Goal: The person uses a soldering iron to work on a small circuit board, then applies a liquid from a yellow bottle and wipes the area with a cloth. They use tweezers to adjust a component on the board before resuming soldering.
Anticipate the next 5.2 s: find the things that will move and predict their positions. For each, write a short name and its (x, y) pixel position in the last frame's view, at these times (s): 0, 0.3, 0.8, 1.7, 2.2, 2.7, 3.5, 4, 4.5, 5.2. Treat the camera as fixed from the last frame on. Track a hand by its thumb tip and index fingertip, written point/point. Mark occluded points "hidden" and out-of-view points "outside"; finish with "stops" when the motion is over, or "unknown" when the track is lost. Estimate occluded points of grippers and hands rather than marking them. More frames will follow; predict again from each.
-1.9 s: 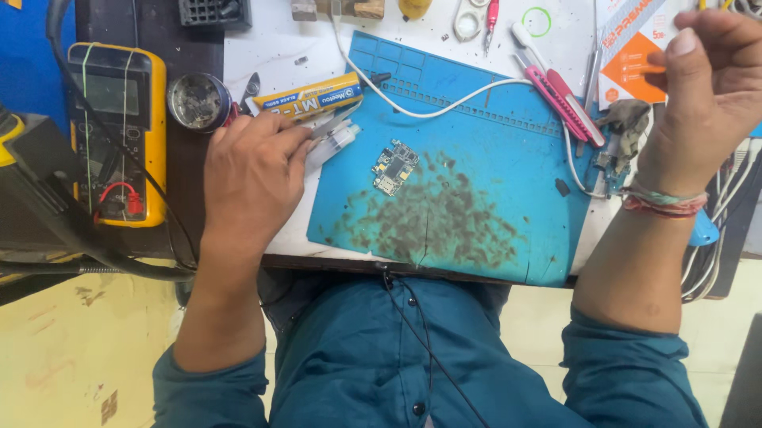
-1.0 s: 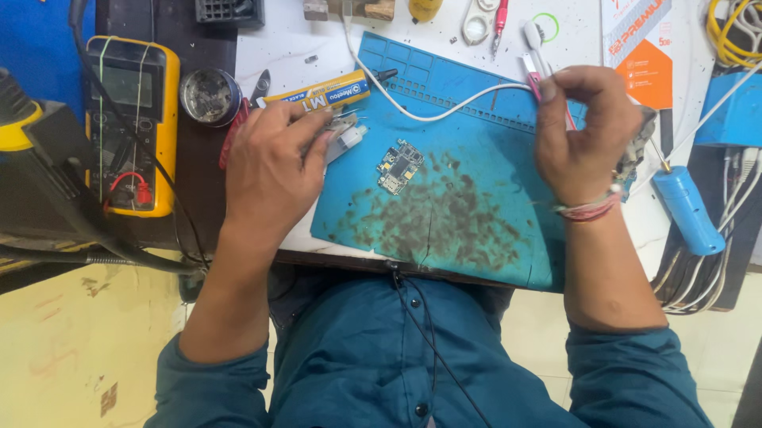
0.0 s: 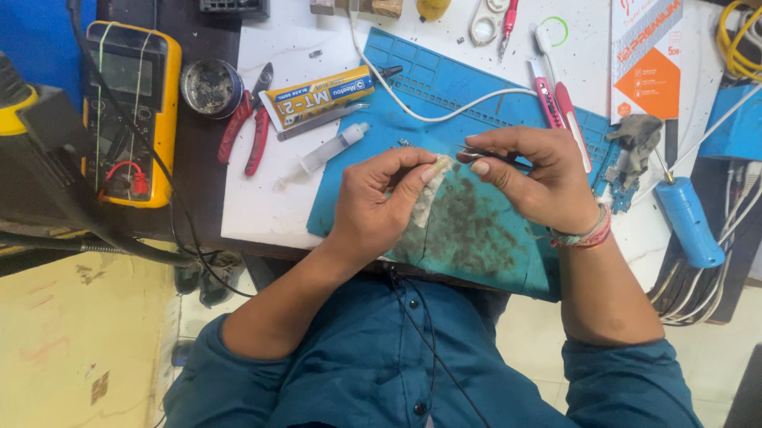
small white cloth: (429, 190) (430, 189) (443, 194) (447, 168) (441, 177) (433, 188) (430, 191) (449, 208) (451, 147) (477, 154)
metal tweezers: (486, 155) (486, 164) (475, 173) (477, 179) (477, 182) (448, 183) (451, 184) hidden hidden (513, 158)
left hand: (430, 169)/(436, 162) (427, 172)/(436, 161) (436, 177)/(448, 154) (433, 191)/(438, 178) (429, 196)/(431, 185) (420, 185)/(423, 172) (419, 180)/(418, 168) (444, 190)/(449, 176) (440, 194)/(434, 167) (405, 191)/(403, 152)
right hand: (478, 168)/(474, 145) (470, 178)/(462, 154) (471, 171)/(466, 158) (482, 196)/(479, 151) (599, 69)/(621, 27) (457, 180)/(445, 160) (444, 186)/(449, 168) (479, 177)/(477, 167) (453, 179)/(438, 154) (455, 167)/(460, 163)

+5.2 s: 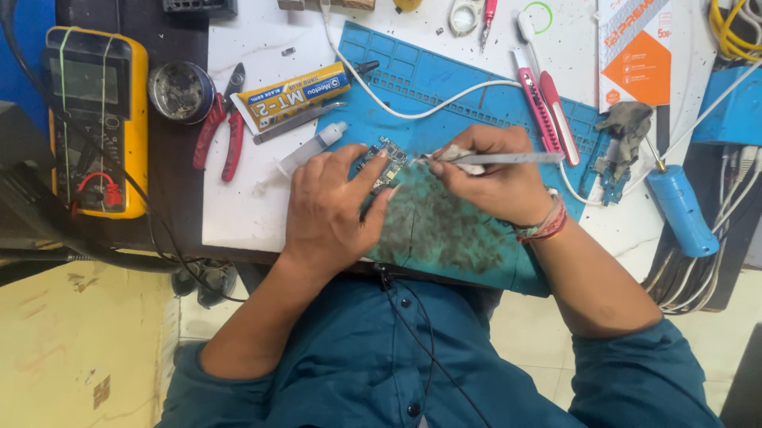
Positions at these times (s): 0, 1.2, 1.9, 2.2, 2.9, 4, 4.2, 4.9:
small white cloth: (458, 158) (436, 172) (435, 174) (433, 179) (433, 178) (432, 175) (432, 174) (431, 181)
metal tweezers: (498, 158) (478, 181) (476, 185) (476, 189) stops
right hand: (440, 168)/(445, 164) (436, 180)/(424, 168) (437, 182)/(424, 169) (438, 186)/(423, 172) (442, 188)/(425, 172) (438, 183)/(424, 168) (439, 184)/(425, 169) (437, 190)/(420, 174)

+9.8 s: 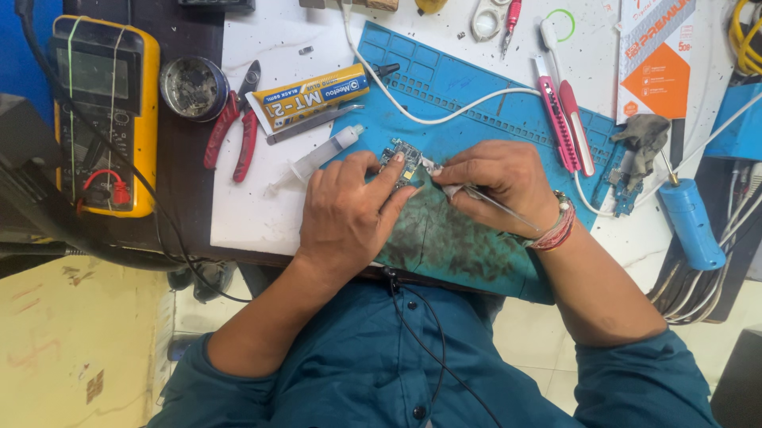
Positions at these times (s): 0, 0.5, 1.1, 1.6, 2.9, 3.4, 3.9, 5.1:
small white cloth: (448, 184) (447, 186) (448, 186) (448, 186) (450, 185) (452, 183) (453, 180) (451, 164)
metal tweezers: (488, 201) (487, 203) (486, 201) (486, 201) (487, 198) (488, 196) (488, 194) (492, 177)
right hand: (453, 196)/(440, 179) (453, 197)/(437, 181) (454, 195)/(440, 179) (453, 194)/(439, 179) (458, 193)/(442, 177) (459, 191)/(445, 175) (457, 191)/(444, 173) (447, 173)/(444, 161)

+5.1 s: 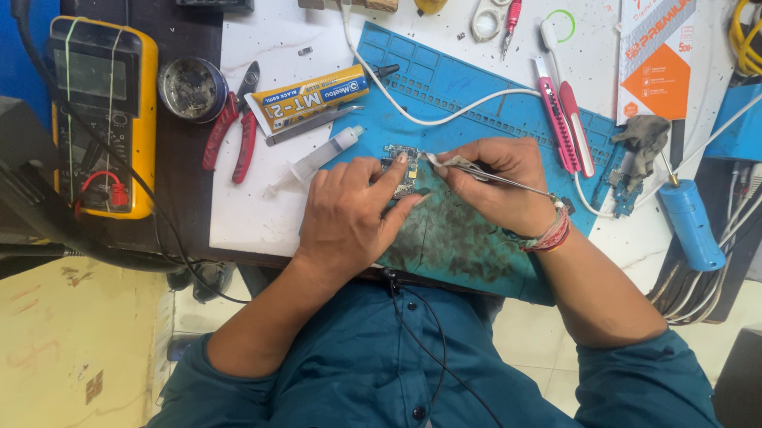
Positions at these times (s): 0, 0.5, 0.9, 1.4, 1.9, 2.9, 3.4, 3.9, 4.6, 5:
small white cloth: (450, 164) (451, 169) (453, 172) (453, 167) (454, 169) (326, 142) (302, 123) (289, 136) stops
metal tweezers: (491, 177) (490, 179) (488, 181) (494, 180) (494, 184) (519, 149) (496, 162) (503, 168) (499, 169) (497, 162)
clear plastic syringe: (321, 153) (321, 153) (321, 153) (321, 153) (321, 153) (321, 153) (332, 148) (375, 167) (375, 166) (350, 151)
left hand: (415, 205)/(405, 159) (416, 203)/(405, 159) (413, 204)/(405, 159) (415, 203)/(406, 160) (412, 205)/(405, 163) (325, 167)/(306, 176) (345, 162)/(325, 136) (367, 178)/(367, 150) (365, 178)/(367, 149) (348, 166)/(342, 136)
right hand: (446, 174)/(444, 162) (449, 174)/(444, 165) (447, 176)/(445, 167) (445, 179)/(443, 170) (446, 185)/(445, 176) (470, 152)/(467, 132) (455, 164)/(454, 143) (461, 176)/(459, 159) (458, 178)/(453, 164) (464, 173)/(461, 155)

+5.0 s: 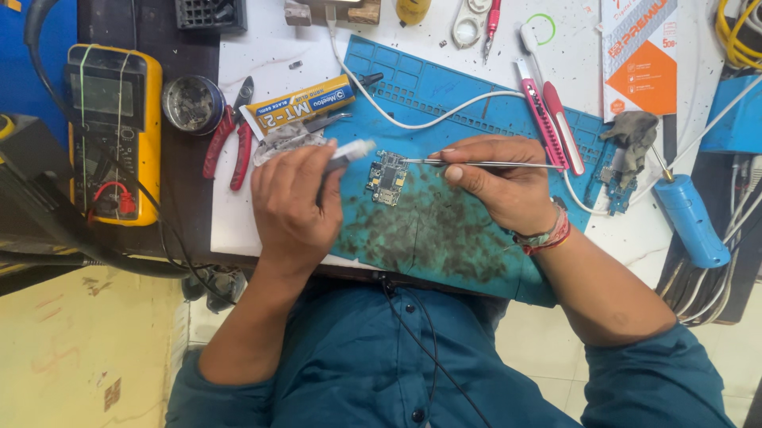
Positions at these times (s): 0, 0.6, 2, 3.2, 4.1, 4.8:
clear plastic syringe: (341, 157) (315, 149) stops
left hand: (339, 172)/(331, 143) (398, 205)/(383, 167) (392, 199)/(386, 170) (398, 198)/(387, 171) stops

